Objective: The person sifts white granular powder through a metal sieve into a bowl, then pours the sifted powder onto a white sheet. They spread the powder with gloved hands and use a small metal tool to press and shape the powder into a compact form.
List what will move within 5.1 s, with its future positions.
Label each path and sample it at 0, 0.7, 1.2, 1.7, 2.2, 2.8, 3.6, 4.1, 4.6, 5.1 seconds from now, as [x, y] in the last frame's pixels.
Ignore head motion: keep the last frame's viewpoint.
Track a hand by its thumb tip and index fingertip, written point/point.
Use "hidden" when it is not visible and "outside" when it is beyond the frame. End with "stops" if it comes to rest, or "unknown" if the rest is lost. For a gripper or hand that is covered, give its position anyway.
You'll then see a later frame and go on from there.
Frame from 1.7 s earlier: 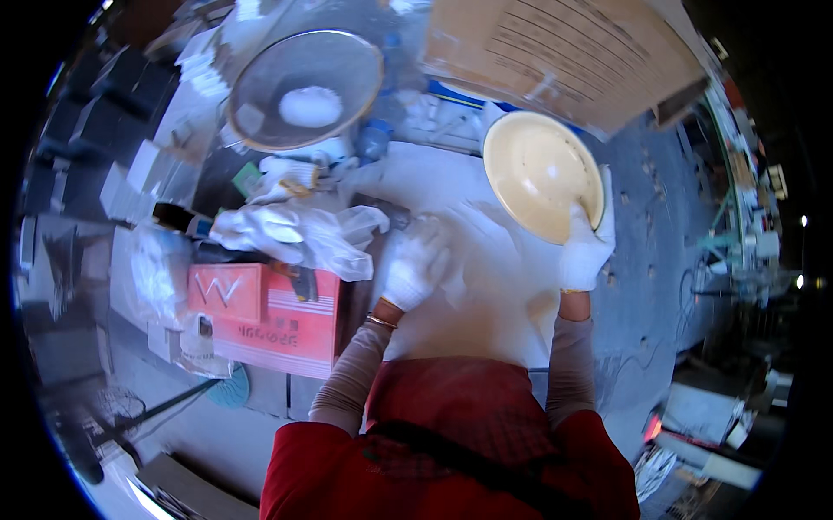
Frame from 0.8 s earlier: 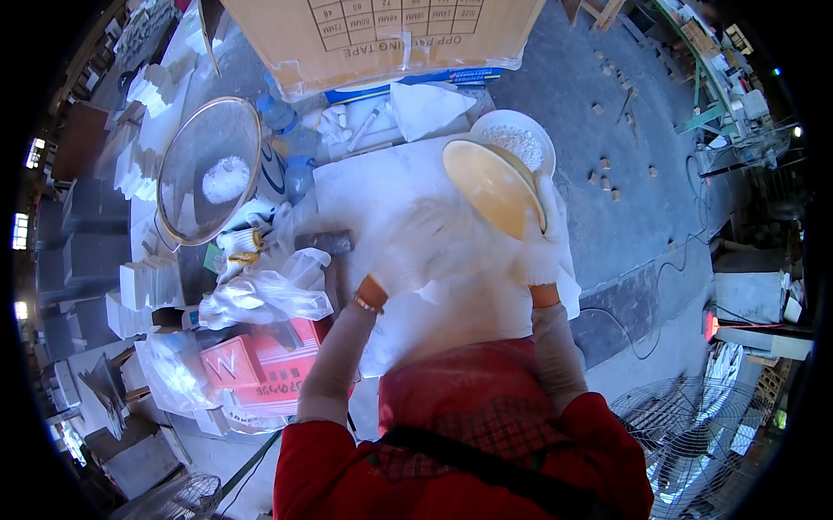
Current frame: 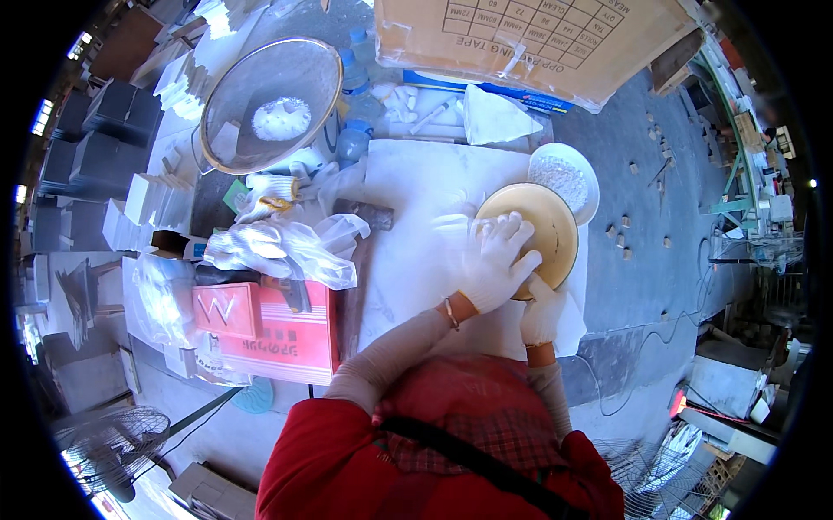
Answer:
yellow enamel bowl: [526, 240] [518, 244] [533, 241] [477, 186] [310, 64] [293, 51] [290, 57] [284, 67] [274, 77] [262, 83]
left hand: [530, 257]/[526, 226] [523, 267]/[514, 230] [450, 248]/[439, 215] [451, 250]/[443, 226] [453, 247]/[441, 226] [450, 249]/[442, 244] [451, 247]/[439, 224] [450, 247]/[438, 223] [450, 247]/[439, 222] [450, 249]/[441, 228]
right hand: [530, 274]/[543, 252] [529, 276]/[540, 258] [555, 273]/[550, 248] [516, 222]/[508, 186] [349, 72]/[351, 53] [323, 53]/[329, 37] [321, 53]/[321, 30] [321, 58]/[314, 27] [313, 59]/[301, 28] [306, 68]/[281, 33]

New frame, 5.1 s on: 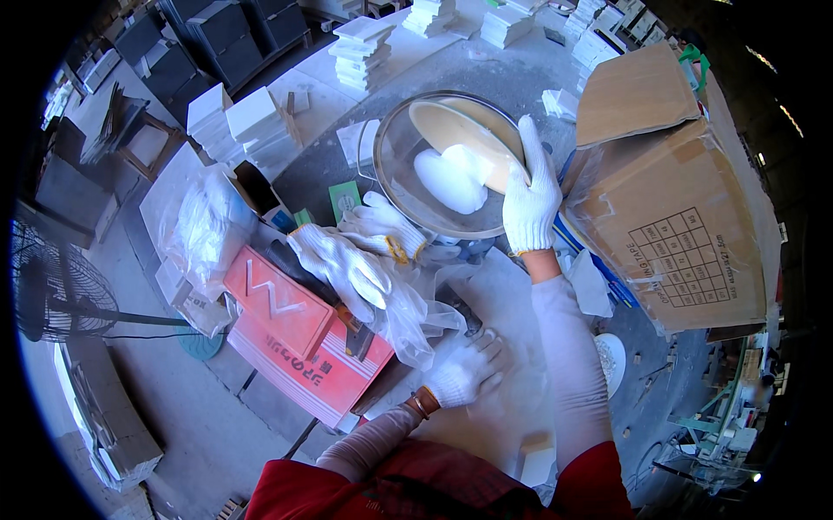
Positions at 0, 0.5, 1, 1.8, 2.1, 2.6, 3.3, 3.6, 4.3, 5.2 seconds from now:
yellow enamel bowl: [471, 142] [492, 137] [499, 149] [563, 186] [598, 321] [613, 465] [593, 460] [596, 458] [582, 437] [542, 397]
left hand: [496, 374]/[499, 354] [497, 373]/[501, 351] [496, 372]/[499, 351] [493, 370]/[497, 355] [491, 363]/[498, 348] [504, 407]/[526, 384] [518, 420]/[539, 398] [538, 405]/[552, 391] [534, 399]/[540, 386] [536, 392]/[543, 362]
right hand: [514, 164]/[525, 119] [536, 169]/[554, 122] [549, 172]/[567, 134] [603, 234]/[617, 215] [613, 355]/[624, 339] [596, 484]/[600, 471] [576, 478]/[580, 469] [581, 476]/[583, 467] [571, 464]/[576, 453] [526, 426]/[551, 417]

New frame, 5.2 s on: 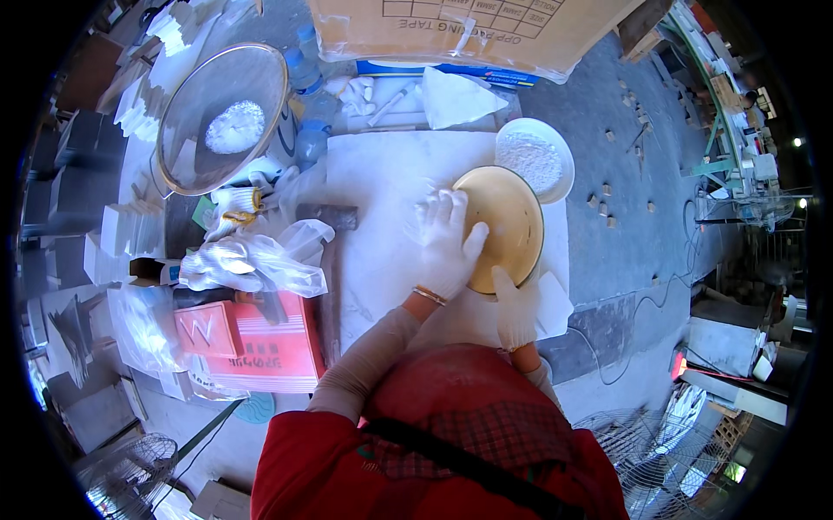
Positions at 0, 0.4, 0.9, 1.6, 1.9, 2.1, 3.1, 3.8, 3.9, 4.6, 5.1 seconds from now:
yellow enamel bowl: [495, 229] [508, 235] [535, 250] [506, 242] [502, 246] [511, 249] [505, 252] [534, 255] [539, 257] [499, 257] [520, 258]
left hand: [479, 229]/[462, 196] [486, 229]/[493, 200] [467, 250]/[480, 225] [476, 243]/[465, 202] [517, 266]/[510, 235] [493, 244]/[502, 222] [479, 265]/[469, 229] [471, 215]/[469, 190] [476, 251]/[477, 224] [495, 277]/[490, 244] [450, 268]/[446, 226]
right hand: [498, 269]/[523, 242] [516, 270]/[520, 251] [548, 285]/[552, 266] [512, 280]/[523, 259] [509, 281]/[515, 259] [523, 284]/[522, 263] [513, 292]/[524, 268] [549, 293]/[547, 275] [553, 294]/[553, 277] [510, 297]/[522, 269] [539, 295]/[536, 274]

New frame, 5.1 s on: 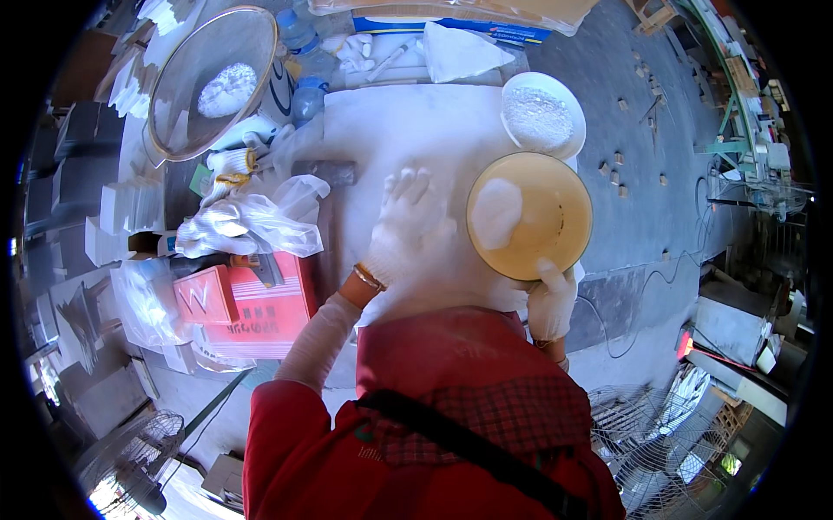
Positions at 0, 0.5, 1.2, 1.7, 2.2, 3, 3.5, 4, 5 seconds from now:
yellow enamel bowl: [528, 216] [548, 215] [516, 208] [485, 124] [267, 2] [233, 58] [243, 54] [276, 9] outside
left hand: [454, 225]/[449, 181] [474, 189]/[470, 139] [514, 228]/[523, 203] [430, 207]/[418, 183] [432, 200]/[418, 180] [435, 202]/[424, 195] [435, 199]/[424, 190] stops
right hand: [549, 256]/[546, 235] [561, 255]/[560, 236] [528, 245]/[530, 222] [506, 177]/[496, 146] [273, 10]/outside [248, 30]/[209, 16] [261, 22]/[213, 10] outside outside

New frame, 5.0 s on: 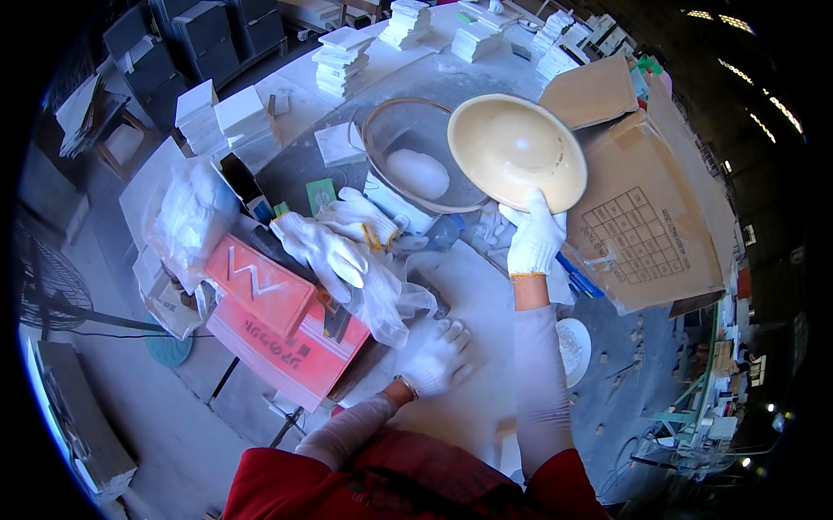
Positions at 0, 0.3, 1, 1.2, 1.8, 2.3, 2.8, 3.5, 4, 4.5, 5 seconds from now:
yellow enamel bowl: [517, 153] [525, 161] [519, 342] [494, 350] [386, 293] [337, 251] [343, 251] stops
left hand: [468, 365]/[466, 352] [466, 365]/[468, 349] [453, 326]/[460, 312] [460, 349]/[449, 333] [335, 291]/[335, 283] [285, 242]/[273, 221] [295, 242]/[283, 216] [258, 267]/[255, 246] [263, 268]/[261, 248] stops
right hand: [534, 191]/[545, 180] [537, 206]/[545, 197] [519, 381]/[519, 366] [503, 388]/[503, 369] [483, 388]/[485, 366] [465, 385]/[466, 365] [474, 300]/[463, 295] [471, 187]/[463, 199] [473, 184]/[467, 192] stops

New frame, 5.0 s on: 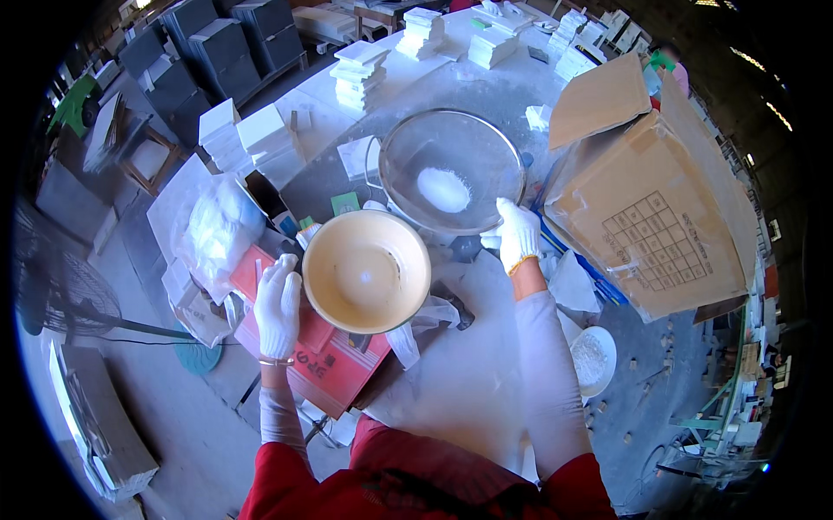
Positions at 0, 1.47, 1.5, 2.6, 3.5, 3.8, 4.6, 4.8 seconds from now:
round metal mesh sieve: [452, 172] [457, 169] [462, 166] [489, 199] [514, 396] [511, 394] [512, 259] [430, 153]
left hand: [293, 279]/[290, 263] [284, 277]/[280, 256] [284, 277]/[280, 256] [287, 277]/[284, 256] [431, 365]/[450, 339] [433, 388]/[463, 352] [437, 267]/[430, 242] [378, 205]/[374, 193]
right hand: [500, 195]/[493, 205] [499, 196]/[494, 205] [500, 195]/[495, 204] [533, 245]/[528, 244] [554, 429]/[560, 414] [544, 428]/[548, 421] [578, 403]/[586, 402] [580, 394]/[577, 398]

